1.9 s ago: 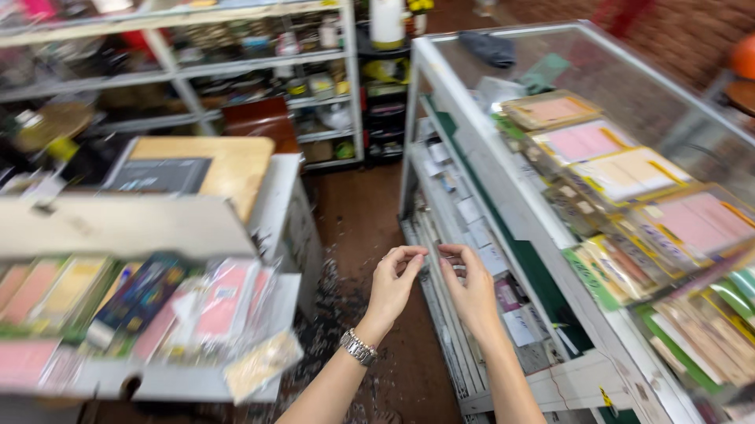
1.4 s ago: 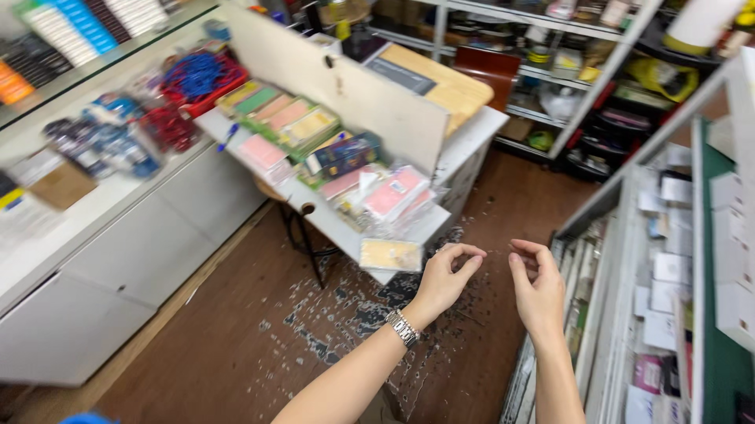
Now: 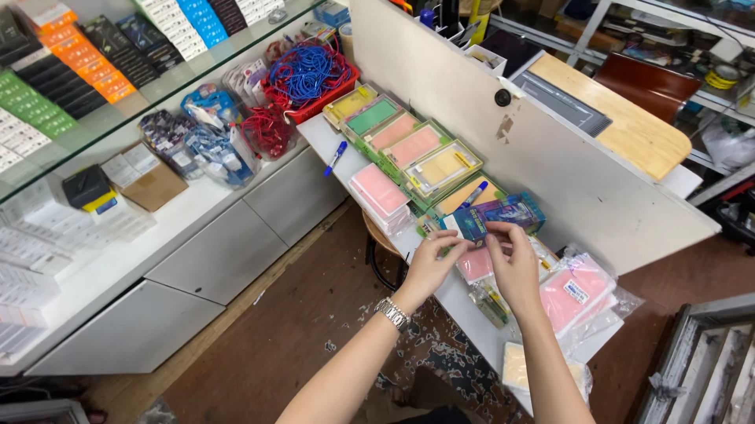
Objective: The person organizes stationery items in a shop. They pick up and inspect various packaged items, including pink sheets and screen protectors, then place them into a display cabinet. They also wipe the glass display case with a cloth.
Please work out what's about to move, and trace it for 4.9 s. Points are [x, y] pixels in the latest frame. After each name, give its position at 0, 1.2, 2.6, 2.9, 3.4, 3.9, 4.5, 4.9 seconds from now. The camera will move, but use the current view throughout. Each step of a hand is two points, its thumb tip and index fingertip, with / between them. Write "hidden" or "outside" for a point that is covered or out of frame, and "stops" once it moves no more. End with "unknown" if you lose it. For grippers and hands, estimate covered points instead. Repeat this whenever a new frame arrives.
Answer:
single pink screen protector: [379, 188] [375, 180] [414, 238] [424, 243] [406, 220] [374, 192] stops
left hand: [463, 248]/[468, 245] [366, 166]/[364, 165] [417, 249]/[421, 248] [426, 254]/[426, 247] [402, 202]/[405, 203] [361, 174]/[361, 168] [357, 178]/[364, 187] [361, 175]/[368, 169]
right hand: [488, 238]/[489, 228] [397, 204]/[399, 207] [443, 299]/[451, 303] [444, 301]/[465, 306] [418, 279]/[438, 280] [404, 237]/[419, 242] [399, 223]/[407, 230] [399, 219]/[400, 223]

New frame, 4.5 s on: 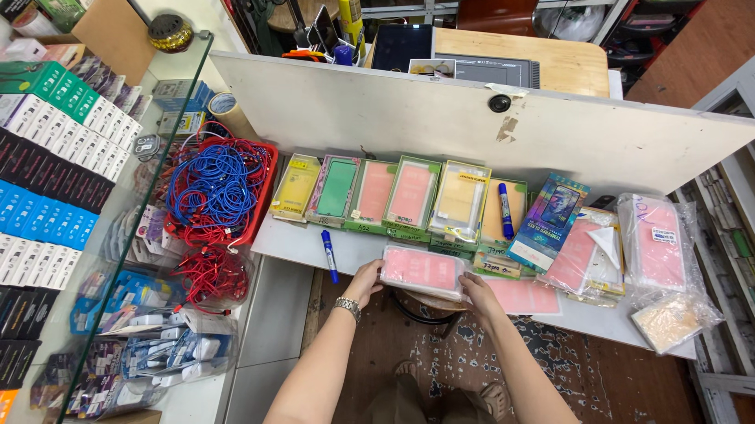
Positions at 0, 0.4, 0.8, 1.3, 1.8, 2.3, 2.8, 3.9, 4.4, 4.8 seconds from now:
plastic bag of pink screen protectors: [422, 271] [425, 266] [439, 265] [468, 243] [451, 238] [439, 238] [433, 241] [427, 236] [430, 239] [411, 232]
left hand: [382, 261]/[389, 263] [399, 261]/[391, 244] [421, 294]/[428, 238] [400, 262]/[405, 244] [440, 252]/[431, 231] [425, 217]/[442, 215] [396, 213]/[444, 210] [407, 216]/[449, 220] [407, 218]/[450, 225] [381, 220]/[412, 211]
right hand: [461, 276]/[464, 274] [467, 276]/[462, 276] [482, 237]/[452, 240] [500, 212]/[484, 203] [467, 242]/[462, 225] [478, 245]/[474, 224] [480, 253]/[467, 240] [469, 277]/[461, 243] [463, 279]/[453, 249] [452, 283]/[449, 268]

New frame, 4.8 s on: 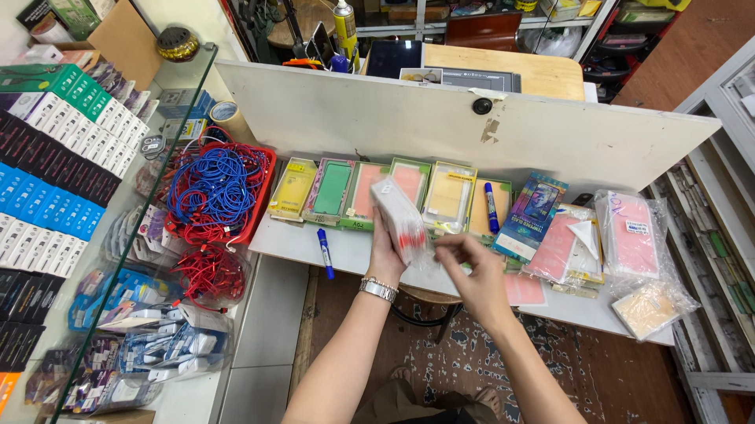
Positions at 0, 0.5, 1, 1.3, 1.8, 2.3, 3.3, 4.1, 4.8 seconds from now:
plastic bag of pink screen protectors: [401, 221] [386, 225] [383, 229] [386, 233] [398, 236] [396, 239] [389, 236] [395, 244] [411, 261]
stack of pink screen protectors: hidden hidden hidden hidden hidden hidden [423, 251] [441, 264] [501, 265]
left hand: [374, 208]/[402, 201] [368, 214]/[363, 211] [329, 228]/[359, 208] [338, 226]/[362, 209] [359, 226]/[378, 214] [355, 229]/[375, 214] [355, 228]/[377, 213] [363, 237]/[386, 223] [376, 261]/[383, 267]
right hand: [438, 252]/[435, 240] [437, 249]/[432, 238] [441, 248]/[431, 240] [440, 257]/[431, 246] [451, 254]/[445, 249] [452, 256]/[446, 253] [450, 252]/[444, 245] [467, 263]/[462, 258] [535, 274]/[527, 270]

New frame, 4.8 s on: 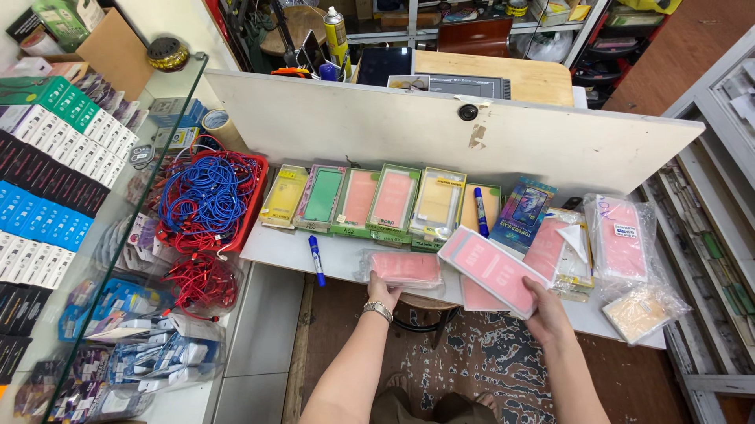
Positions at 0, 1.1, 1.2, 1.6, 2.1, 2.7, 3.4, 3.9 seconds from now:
stack of pink screen protectors: [493, 271] [405, 276] [410, 275] [426, 283] [460, 292] [417, 293] [438, 306] [444, 301]
left hand: [370, 268]/[377, 274] [368, 239]/[391, 237] [369, 237]/[393, 233] [388, 242]/[401, 232] [426, 242]/[442, 235] [380, 272]/[396, 276] [415, 272]/[408, 266] [427, 270]/[432, 268]
right hand: [526, 280]/[519, 275] [435, 267]/[430, 264] [431, 275]/[422, 279] [436, 278]/[431, 275] [472, 294]/[465, 276] [451, 284]/[436, 288] [452, 303]/[448, 294] [445, 293]/[449, 276]

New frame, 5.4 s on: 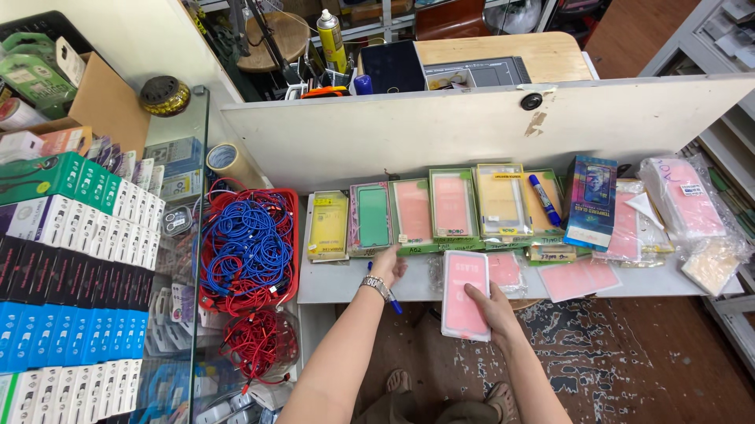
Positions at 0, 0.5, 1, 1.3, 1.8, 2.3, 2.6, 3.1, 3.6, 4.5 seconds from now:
stack of pink screen protectors: [466, 294] [462, 300] [445, 292] [435, 289] [431, 288] [437, 291] [439, 295] [435, 292] [431, 288] [407, 305]
left hand: [397, 246]/[399, 253] [397, 236]/[401, 242] [355, 254]/[358, 255] [351, 243]/[354, 245] [352, 252]/[355, 254] [350, 250]/[354, 251] [350, 253]/[353, 253] [352, 240]/[355, 240] stops
right hand: [466, 286]/[469, 281] [464, 291]/[468, 286] [445, 284]/[447, 278] [436, 280]/[440, 276] [432, 279]/[434, 275] [438, 283]/[440, 280] [440, 286]/[442, 281] [436, 283]/[436, 279] [431, 280]/[431, 276] [408, 297]/[412, 287]

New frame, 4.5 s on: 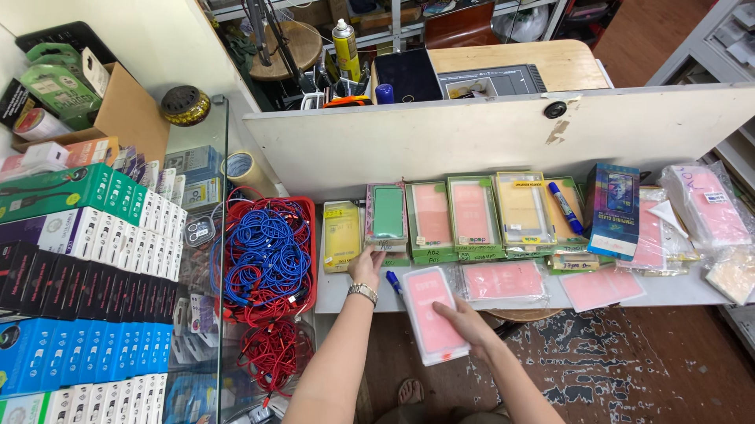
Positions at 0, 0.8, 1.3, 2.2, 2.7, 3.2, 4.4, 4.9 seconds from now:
stack of pink screen protectors: [434, 313] [434, 312] [437, 313] [444, 305] [435, 316] [400, 313] [397, 265] [395, 251]
left hand: [372, 246]/[373, 246] [372, 237]/[374, 235] [358, 236]/[367, 233] [360, 238]/[368, 245] [360, 254]/[358, 257] [369, 257]/[369, 252] [380, 259]/[375, 257] [380, 266]/[375, 263]
right hand: [436, 306]/[438, 295] [435, 305]/[435, 294] [438, 307]/[437, 295] [446, 299]/[443, 288] [436, 306]/[432, 303] [399, 307]/[397, 284] [401, 269]/[400, 263] [403, 264]/[409, 263]

